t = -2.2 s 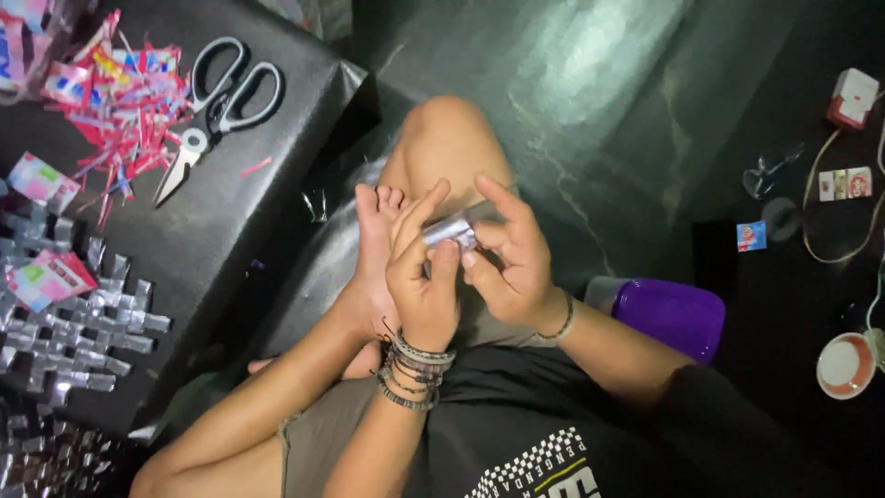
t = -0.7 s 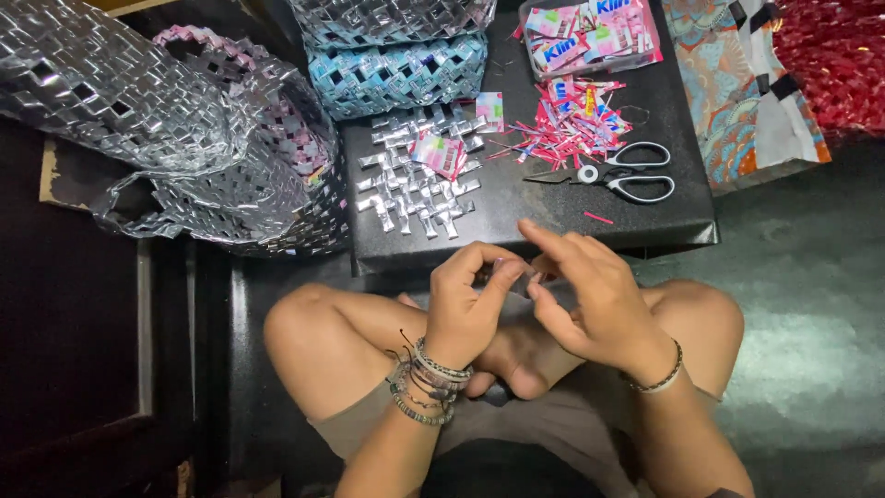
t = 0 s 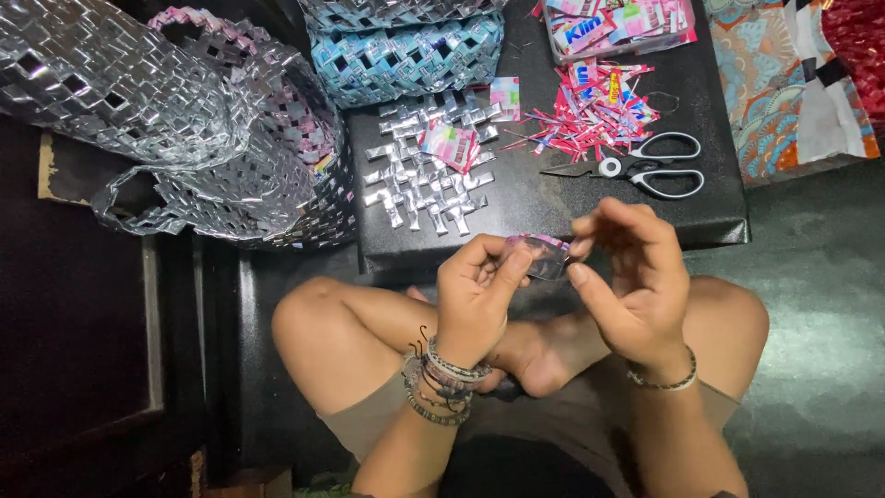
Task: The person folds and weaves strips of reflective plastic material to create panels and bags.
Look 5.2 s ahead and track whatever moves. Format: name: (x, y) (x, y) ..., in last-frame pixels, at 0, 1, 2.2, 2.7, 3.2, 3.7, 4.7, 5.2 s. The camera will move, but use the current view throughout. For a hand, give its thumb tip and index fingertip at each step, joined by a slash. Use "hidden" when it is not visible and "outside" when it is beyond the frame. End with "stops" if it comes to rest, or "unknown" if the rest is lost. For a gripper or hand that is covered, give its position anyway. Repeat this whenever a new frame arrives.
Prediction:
small silver and pink foil wrapper strip: (539, 256) (537, 259) (531, 273) (534, 280) (524, 279) (532, 272) stops
left hand: (531, 254)/(530, 262) (527, 256)/(529, 248) (518, 259)/(528, 253) (526, 271)/(533, 259) (507, 272)/(521, 257) (532, 261)/(541, 253) (518, 249)/(530, 249) (518, 253)/(536, 264)
right hand: (568, 268)/(596, 202) (559, 259)/(550, 227) (552, 265)/(542, 250) (547, 273)/(537, 256) (551, 286)/(538, 285) (553, 282)/(542, 266) (585, 260)/(551, 254) (550, 254)/(539, 277)

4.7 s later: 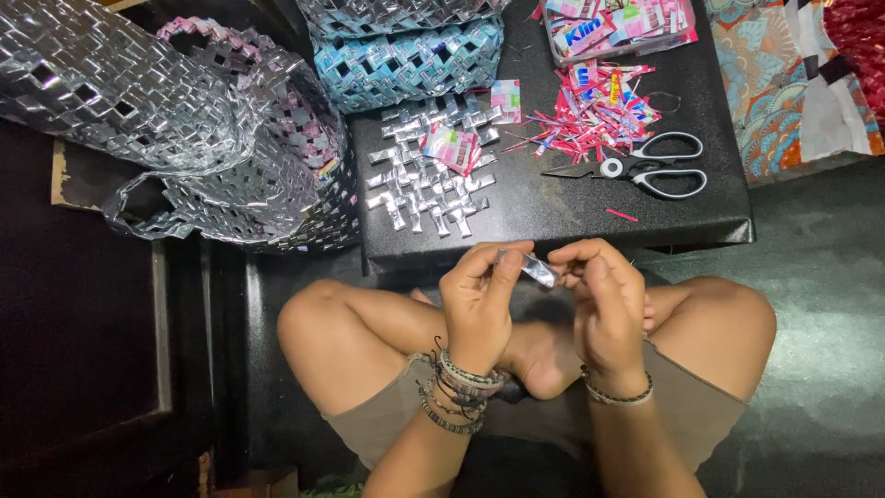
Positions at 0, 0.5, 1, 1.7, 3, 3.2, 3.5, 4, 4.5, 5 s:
small silver and pink foil wrapper strip: (534, 267) (534, 271) (536, 267) (536, 268) (530, 258) (534, 257) (532, 255) (526, 246) stops
left hand: (518, 250)/(530, 250) (518, 255)/(536, 265) (527, 259)/(532, 264) (520, 261)/(534, 256) (518, 252)/(522, 247) (525, 250)/(528, 246) (523, 247)/(528, 246) (517, 242)/(522, 240) (503, 244)/(510, 241) (501, 238)/(511, 236)
right hand: (585, 261)/(552, 256) (550, 256)/(540, 278) (541, 267)/(534, 274) (554, 260)/(546, 276) (555, 239)/(539, 259) (550, 243)/(535, 263) (548, 239)/(532, 261) (547, 230)/(530, 253) (551, 232)/(531, 255) (555, 230)/(532, 256)

